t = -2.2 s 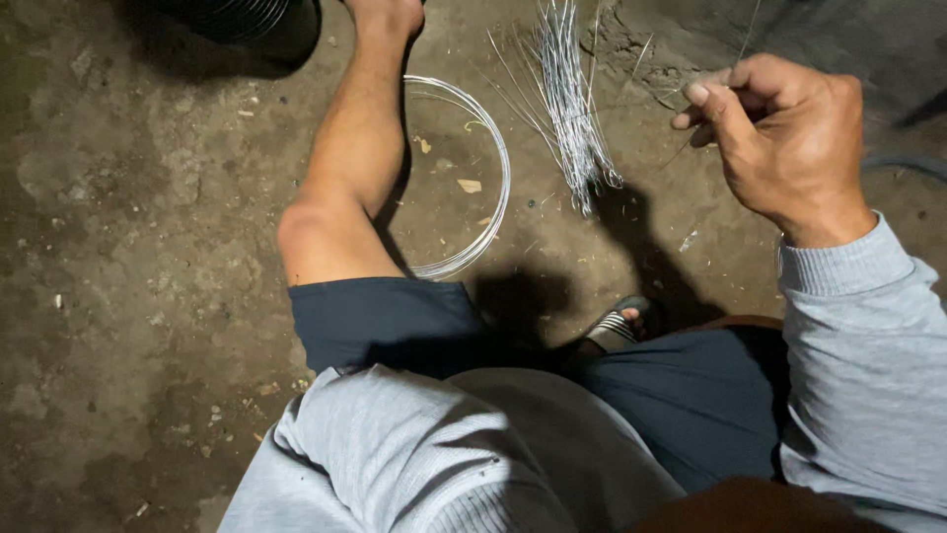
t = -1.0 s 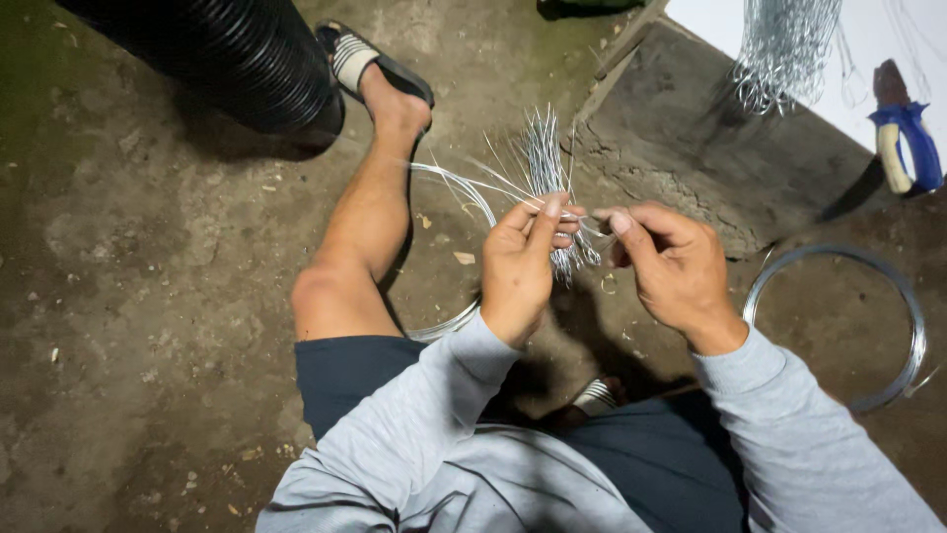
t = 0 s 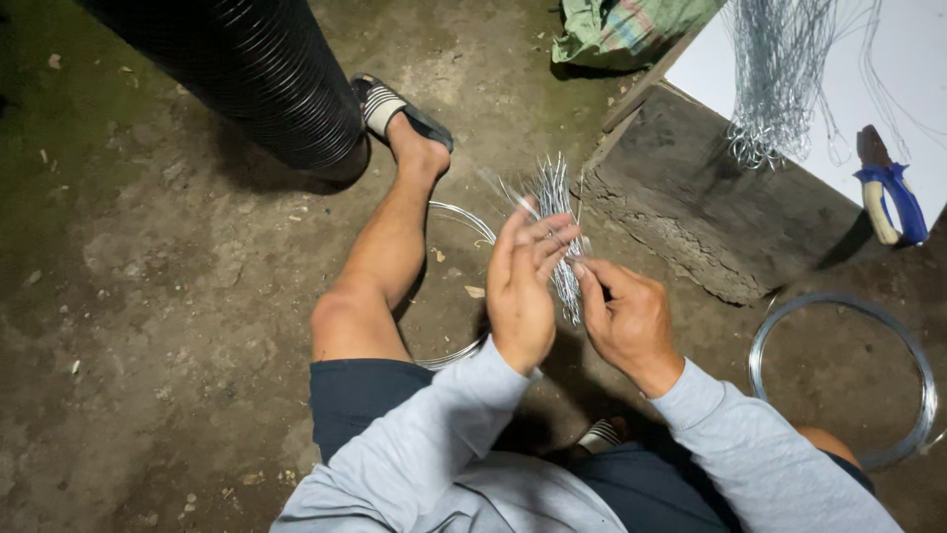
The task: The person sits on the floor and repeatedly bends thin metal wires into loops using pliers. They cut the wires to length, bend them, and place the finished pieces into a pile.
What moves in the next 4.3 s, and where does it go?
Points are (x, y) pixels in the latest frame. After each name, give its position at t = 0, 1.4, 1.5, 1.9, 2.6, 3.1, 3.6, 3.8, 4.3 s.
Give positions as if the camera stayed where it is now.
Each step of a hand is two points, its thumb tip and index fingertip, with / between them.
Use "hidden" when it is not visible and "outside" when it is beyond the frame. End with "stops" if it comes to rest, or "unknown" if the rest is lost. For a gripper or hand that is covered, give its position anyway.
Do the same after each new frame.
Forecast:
thin metal wire: (550, 240) (509, 264) (510, 264) (504, 262) (498, 270) (491, 271) (491, 271) (492, 271) (519, 270)
left hand: (516, 235)/(527, 199) (429, 167)/(445, 136) (425, 166)/(439, 135) (410, 162)/(426, 130) (399, 162)/(421, 136) (381, 160)/(400, 131) (382, 161)/(399, 130) (379, 161)/(396, 129) (367, 159)/(386, 132)
right hand: (580, 270)/(577, 261) (550, 304)/(537, 297) (551, 305)/(537, 297) (550, 307)/(540, 302) (547, 320)/(538, 312) (558, 330)/(548, 318) (563, 331)/(550, 318) (567, 328)/(552, 314) (596, 304)/(593, 306)

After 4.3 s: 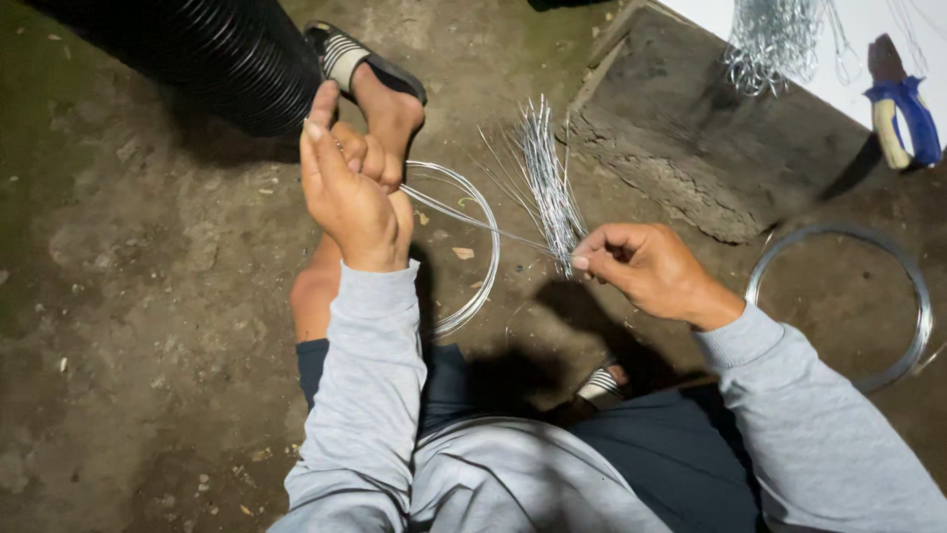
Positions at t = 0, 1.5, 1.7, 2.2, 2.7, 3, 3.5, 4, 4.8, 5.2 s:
thin metal wire: (496, 231) (584, 272) (585, 273) (584, 276) (578, 279) (574, 262) (574, 235) (571, 259) (554, 244) (566, 269)
left hand: (309, 123)/(329, 88) (562, 284)/(570, 278) (566, 285)/(572, 278) (571, 285)/(574, 292) (565, 286)/(566, 276) (554, 275)/(556, 264) (560, 250)/(559, 240) (560, 275)/(560, 264) (544, 254)/(543, 247) (552, 282)/(556, 272)
right hand: (581, 260)/(578, 261) (602, 288)/(591, 265) (599, 282)/(594, 266) (602, 282)/(596, 269) (598, 283)/(591, 268) (611, 261)/(612, 243) (600, 258)/(587, 234) (589, 274)/(587, 262) (574, 284)/(567, 270) (575, 243)/(562, 240)

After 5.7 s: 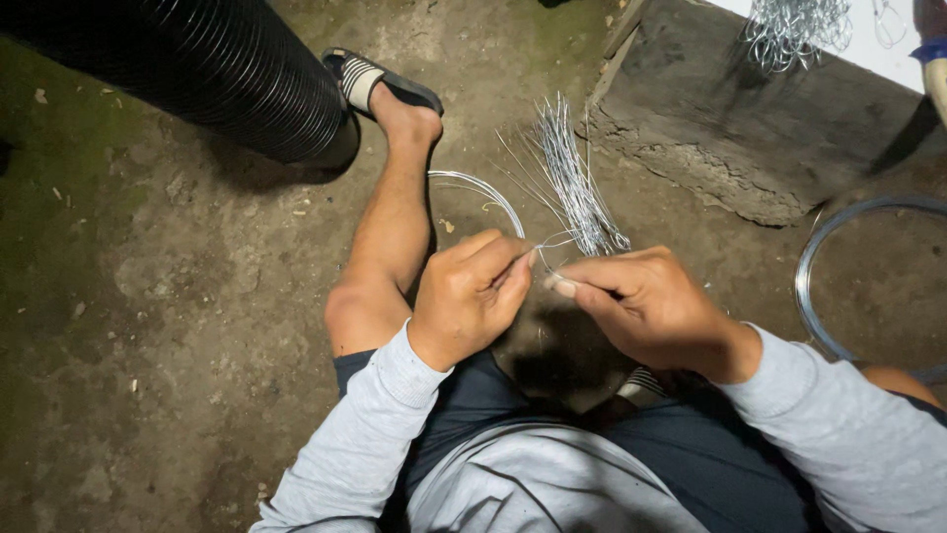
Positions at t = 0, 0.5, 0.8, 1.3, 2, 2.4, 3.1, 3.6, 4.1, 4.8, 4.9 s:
thin metal wire: (540, 247) (571, 285) (547, 250) (571, 287) (547, 251) (567, 293) (535, 246) (532, 232) (535, 222) (574, 220) (576, 241)
left hand: (531, 258)/(530, 251) (551, 298)/(558, 287) (536, 263)/(533, 260) (556, 299)/(559, 291) (536, 266)/(532, 263) (547, 302)/(554, 294) (527, 255)/(524, 248) (526, 227)/(526, 227) (535, 193)/(539, 203) (552, 234)/(560, 255) (555, 253)/(568, 285)
right hand: (572, 290)/(556, 280) (579, 254)/(566, 258) (560, 289)/(546, 290) (585, 264)/(582, 265) (567, 286)/(560, 288) (575, 267)/(580, 272) (552, 279)/(543, 294) (542, 259)/(539, 275) (551, 257)/(543, 268) (607, 195)/(605, 210) (609, 212)/(613, 232)

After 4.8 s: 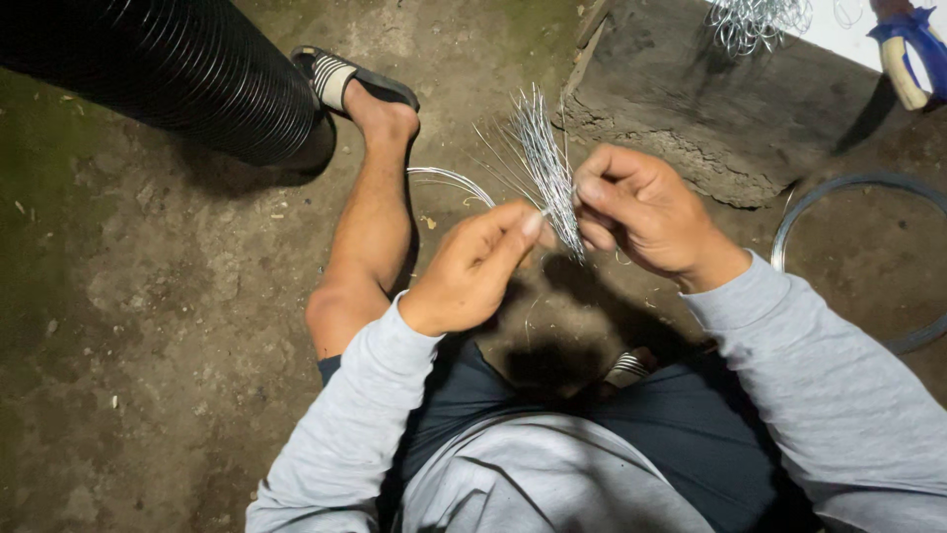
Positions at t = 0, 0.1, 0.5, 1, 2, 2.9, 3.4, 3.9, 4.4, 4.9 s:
pliers with blue and cream handles: (907, 44) (907, 44) (907, 44) (907, 44) (907, 44) (651, 189) (538, 253) (530, 252) (538, 259) (541, 260)
thin metal wire: (553, 212) (556, 232) (568, 241) (575, 258) (452, 191) (477, 162) (474, 200) (495, 232) (502, 244) (510, 243)
left hand: (532, 226)/(542, 247) (536, 245)/(551, 277) (516, 269)/(518, 272) (448, 308)/(449, 300) (498, 205)/(509, 211) (479, 231)/(492, 224) (467, 234)/(472, 227) (491, 247)/(492, 239) (497, 255)/(497, 250) (502, 255)/(500, 252)
right hand: (586, 185)/(584, 200) (588, 202)/(593, 222) (633, 202)/(677, 237) (672, 205)/(722, 240) (717, 132)/(743, 107) unknown

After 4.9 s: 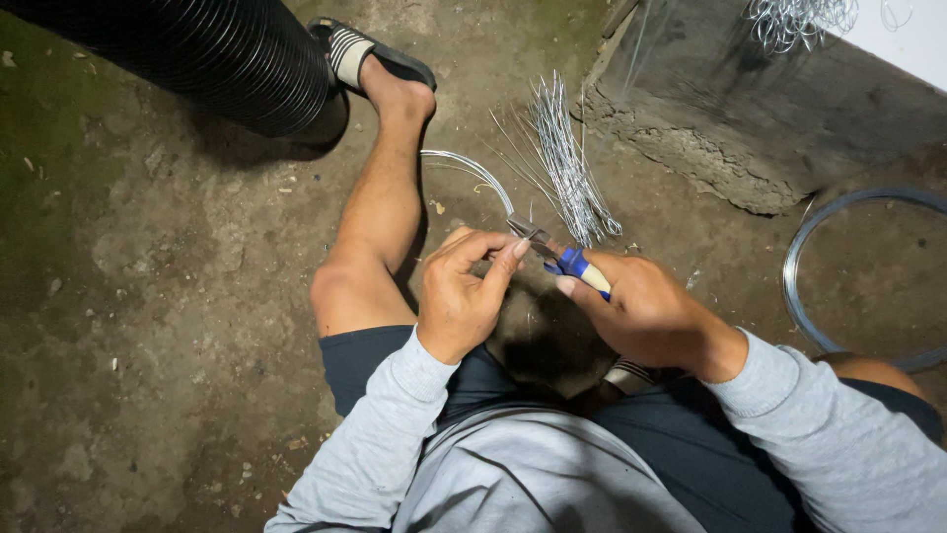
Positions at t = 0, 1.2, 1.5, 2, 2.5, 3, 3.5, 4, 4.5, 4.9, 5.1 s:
thin metal wire: (525, 237) (499, 190) (513, 206) (525, 212) stops
left hand: (517, 249)/(514, 246) (486, 220)/(493, 226) (499, 229)/(507, 234) (508, 235)/(517, 238) (499, 233)/(511, 239) (499, 234)/(513, 241) (512, 250)/(506, 251) (514, 244)/(515, 250) (514, 245)/(520, 251) (513, 246)/(518, 254) (513, 241)/(526, 255)
right hand: (563, 286)/(582, 292) (575, 276)/(586, 278) (568, 284)/(564, 255) (567, 289)/(565, 262) (563, 292)/(563, 264) (563, 292)/(564, 263) (562, 294)/(561, 260) (565, 294)/(570, 269) (563, 297)/(561, 267) (562, 294)/(573, 278) (565, 290)/(571, 271)

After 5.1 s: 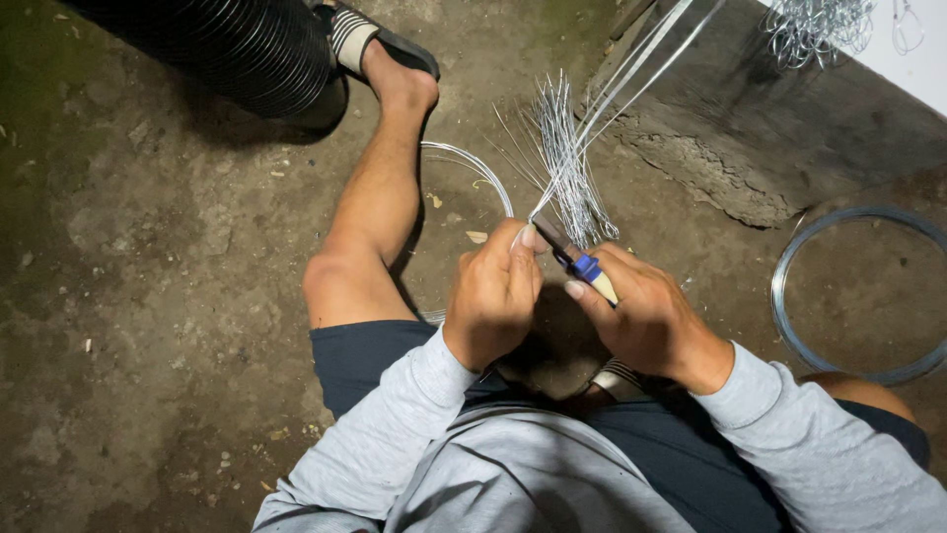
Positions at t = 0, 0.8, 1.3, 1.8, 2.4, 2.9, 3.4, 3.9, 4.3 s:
pliers with blue and cream handles: (582, 266) outside outside outside stops
thin metal wire: (542, 204) (720, 40) outside hidden hidden hidden hidden hidden hidden
thin metal wire: hidden hidden hidden (844, 88) (721, 171) (713, 194) (701, 181) (665, 173) (646, 181)
left hand: (529, 235)/(539, 250) (697, 89)/(705, 112) outside/(786, 26) (748, 66)/(736, 110) (601, 206)/(606, 204) (600, 247)/(600, 247) (658, 201)/(662, 194) (630, 156)/(648, 144) (629, 169)/(651, 167)
right hand: (575, 288)/(582, 270) (924, 124)/outside (890, 113)/(931, 114) (846, 116)/(851, 102) (723, 186)/(732, 213) (716, 208)/(718, 215) (718, 199)/(719, 209) (685, 202)/(684, 202) (654, 198)/(652, 196)

